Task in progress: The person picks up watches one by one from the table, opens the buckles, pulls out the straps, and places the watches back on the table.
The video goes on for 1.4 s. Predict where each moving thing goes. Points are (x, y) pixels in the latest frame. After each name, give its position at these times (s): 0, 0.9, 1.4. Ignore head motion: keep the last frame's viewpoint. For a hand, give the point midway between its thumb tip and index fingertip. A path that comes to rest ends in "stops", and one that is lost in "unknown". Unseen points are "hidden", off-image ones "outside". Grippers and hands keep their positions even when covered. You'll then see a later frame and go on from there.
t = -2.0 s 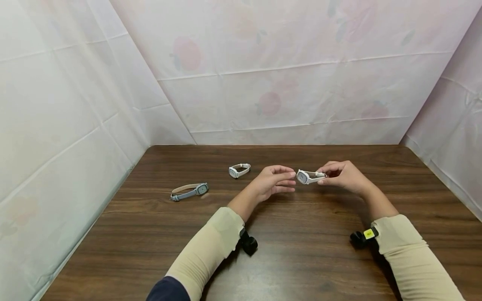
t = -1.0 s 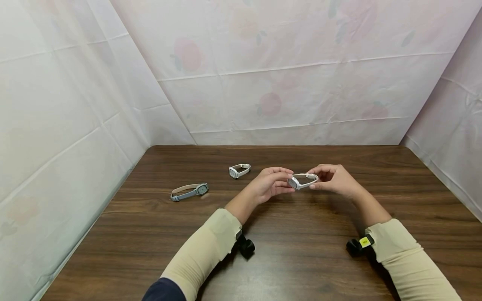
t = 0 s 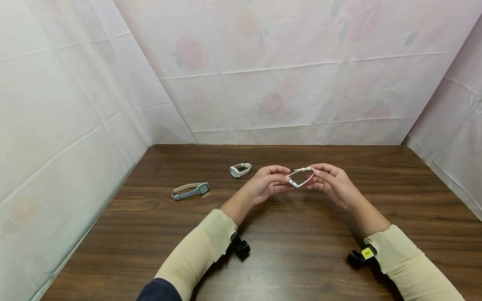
white wristwatch: (300, 177) (296, 180) (293, 185)
right hand: (305, 171) (300, 173) (297, 176)

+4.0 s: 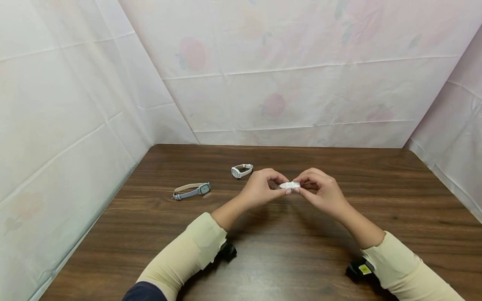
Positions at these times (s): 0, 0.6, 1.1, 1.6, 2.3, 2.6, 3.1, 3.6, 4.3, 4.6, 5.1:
left hand: (283, 189) (282, 189) (283, 189) (280, 189) (275, 187) stops

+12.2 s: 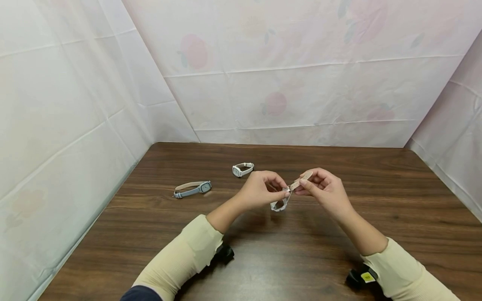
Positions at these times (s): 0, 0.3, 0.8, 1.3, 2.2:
white wristwatch: (285, 196) (285, 195) (287, 195) (290, 187) (290, 181)
right hand: (295, 181) (294, 180) (294, 179) (300, 171) (295, 178)

